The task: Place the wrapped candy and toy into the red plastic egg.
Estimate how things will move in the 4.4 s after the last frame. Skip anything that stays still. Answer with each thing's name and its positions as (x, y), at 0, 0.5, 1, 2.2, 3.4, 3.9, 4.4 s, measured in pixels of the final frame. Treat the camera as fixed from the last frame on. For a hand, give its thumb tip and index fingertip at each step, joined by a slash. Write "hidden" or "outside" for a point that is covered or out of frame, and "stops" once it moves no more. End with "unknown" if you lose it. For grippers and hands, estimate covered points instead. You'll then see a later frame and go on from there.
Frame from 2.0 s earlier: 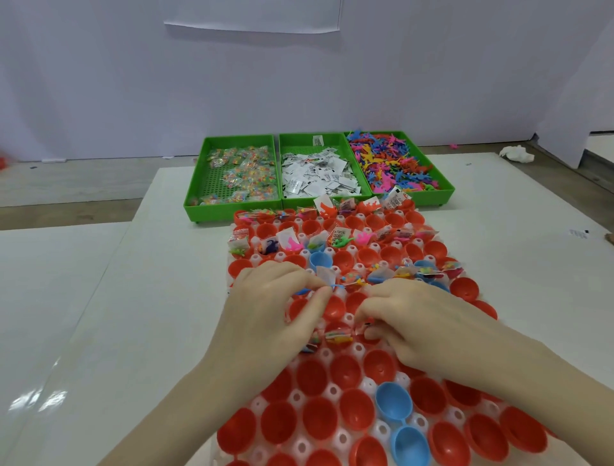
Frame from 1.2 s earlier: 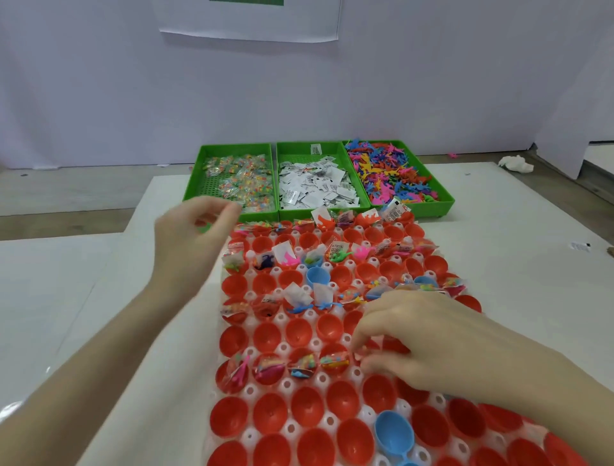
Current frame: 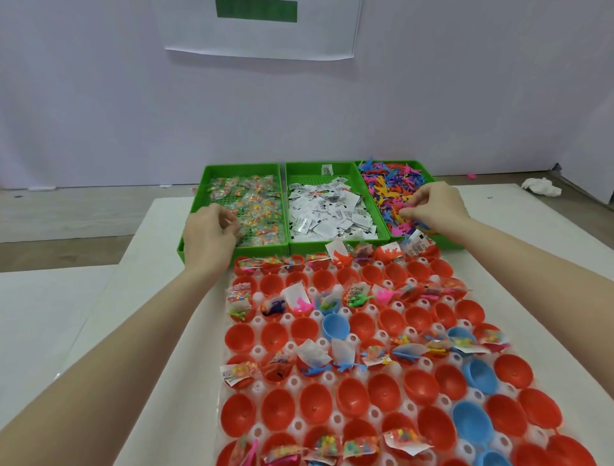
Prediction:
white paper slip: hidden hidden hidden (351, 198) (416, 343) (420, 358) (481, 422)
pink plastic toy: hidden hidden hidden hidden (507, 356) (493, 382) (479, 408)
left hand: (231, 220)/(231, 217) (231, 215)/(232, 214) (230, 217)/(230, 217) (228, 216)/(232, 217) (426, 357)/(454, 331) (423, 363)/(430, 324) (527, 465)/(563, 408)
right hand: (397, 209)/(404, 209) (337, 223)/(364, 227) (341, 218)/(367, 226) (354, 191)/(361, 208) (409, 336)/(371, 281) unknown

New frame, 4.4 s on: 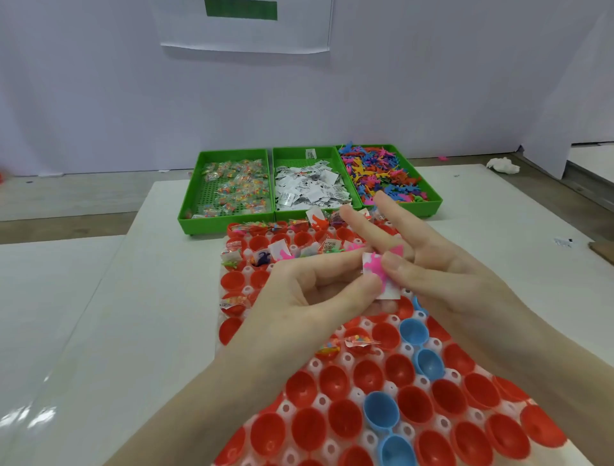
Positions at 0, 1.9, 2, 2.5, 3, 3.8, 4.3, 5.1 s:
white paper slip: hidden hidden hidden hidden hidden hidden (328, 173) (388, 231)
pink plastic toy: hidden hidden hidden (374, 200) hidden hidden hidden (460, 251)
left hand: (397, 285)/(423, 257) (252, 205)/(226, 193) (243, 202)/(226, 188) (228, 198)/(229, 194) (230, 196)/(231, 193) (231, 195)/(232, 192) (225, 184)/(218, 177) (396, 230)/(411, 217)
right hand: (365, 257)/(352, 178) (363, 250)/(362, 244) (363, 201)/(363, 199) (366, 198)/(375, 199) (386, 165)/(384, 161) (332, 185)/(341, 186) (329, 170)/(329, 174) (394, 248)/(378, 231)

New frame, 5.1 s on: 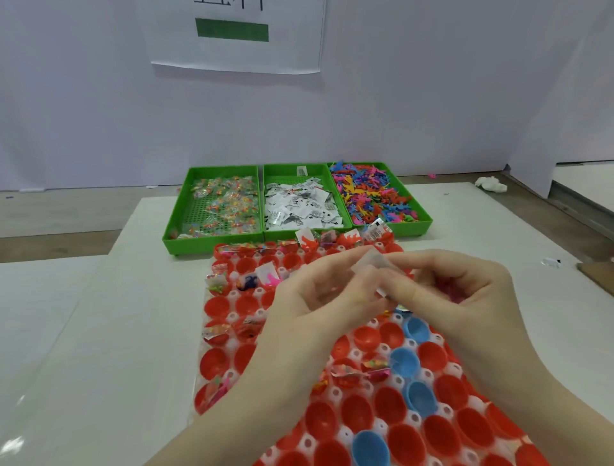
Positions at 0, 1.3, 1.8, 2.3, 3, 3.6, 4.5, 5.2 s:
white paper slip: (375, 267) hidden hidden hidden hidden hidden (405, 362) (405, 362)
pink plastic toy: (449, 291) hidden hidden hidden (408, 350) (407, 357) (407, 368) (407, 368)

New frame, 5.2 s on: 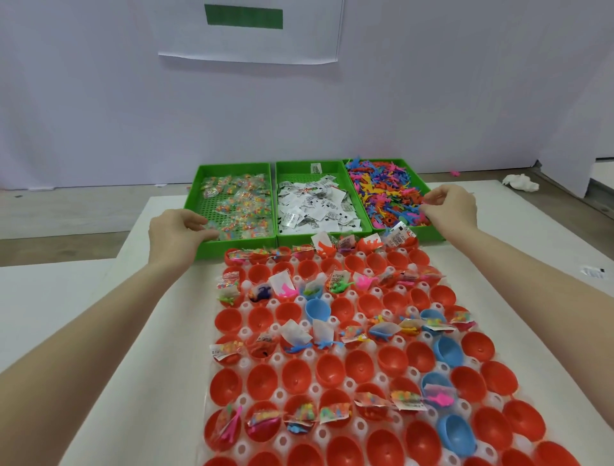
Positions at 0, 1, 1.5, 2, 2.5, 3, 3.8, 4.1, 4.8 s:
white paper slip: hidden hidden (326, 199) (313, 210) (357, 288) (412, 338) (484, 342) (467, 368) hidden
pink plastic toy: hidden hidden hidden hidden (421, 278) (454, 355) (488, 346) (475, 366) hidden
left hand: (218, 228)/(205, 219) (200, 220)/(201, 221) (198, 203)/(200, 202) (316, 223)/(334, 206) (370, 300)/(383, 291) (425, 335)/(442, 309) (470, 343)/(486, 319) (429, 313)/(438, 313) (219, 202)/(219, 198)
right hand: (426, 202)/(426, 194) (322, 222)/(335, 218) (325, 195)/(334, 210) (310, 206)/(298, 214) (421, 278)/(371, 238) (488, 388)/(442, 291) (471, 330)/(456, 299) (476, 362)/(457, 360) (461, 380)/(448, 376)

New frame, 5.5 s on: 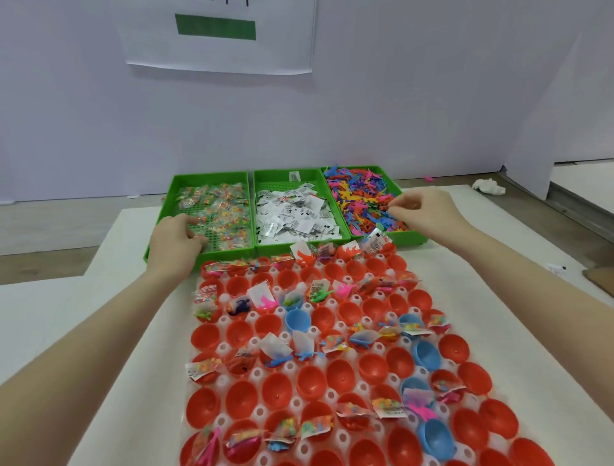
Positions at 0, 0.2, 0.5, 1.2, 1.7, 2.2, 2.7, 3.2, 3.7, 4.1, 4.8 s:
wrapped candy packet: hidden hidden hidden hidden (183, 230) (185, 226) (187, 222) (222, 227) (286, 259) hidden hidden
white paper slip: hidden hidden hidden hidden hidden hidden hidden (305, 208) (307, 217) (354, 298) (388, 300)
left hand: (206, 234)/(194, 219) (204, 224)/(199, 221) (193, 234)/(189, 228) (168, 234)/(176, 222) (186, 234)/(195, 216) (194, 224)/(188, 221) (192, 214)/(186, 211) (231, 221)/(238, 229) (287, 240)/(300, 251) (345, 278)/(383, 286) (368, 289)/(399, 320)
right hand: (388, 209)/(382, 209) (378, 218)/(383, 207) (390, 220)/(391, 214) (404, 216)/(399, 217) (377, 208)/(386, 214) (393, 214)/(395, 196) (301, 216)/(314, 214) (305, 197)/(331, 212) (289, 197)/(310, 263) (364, 274)/(382, 318) (427, 243)/(397, 221)

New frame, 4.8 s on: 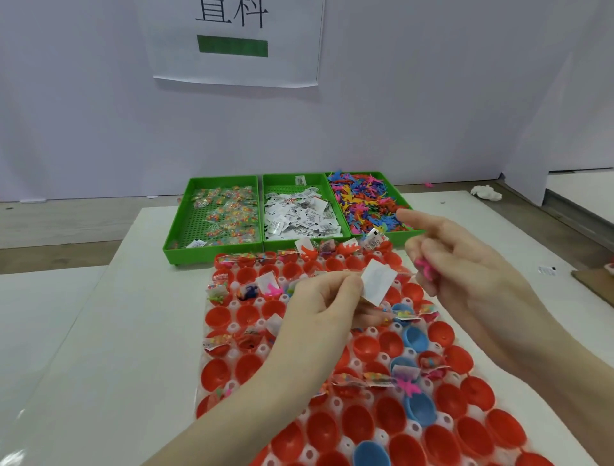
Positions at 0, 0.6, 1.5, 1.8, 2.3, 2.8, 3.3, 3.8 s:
white paper slip: (377, 282) (399, 284) (462, 340) (464, 353) (462, 358) (461, 363) stops
pink plastic toy: (425, 268) (405, 290) (464, 339) (458, 351) (449, 358) (463, 368) stops
left hand: (360, 271)/(384, 296) (384, 276)/(402, 304) (447, 339)/(440, 329) (424, 318)/(423, 317) (297, 242)/(305, 239) (237, 234)/(214, 225) (228, 230)/(224, 231) (225, 228)/(219, 230)
right hand: (409, 231)/(385, 213) (418, 303)/(410, 226) (459, 339)/(458, 333) (453, 358)/(452, 358) (448, 361)/(440, 359) (432, 327)/(433, 312) (369, 222)/(379, 212) (373, 201)/(376, 200)

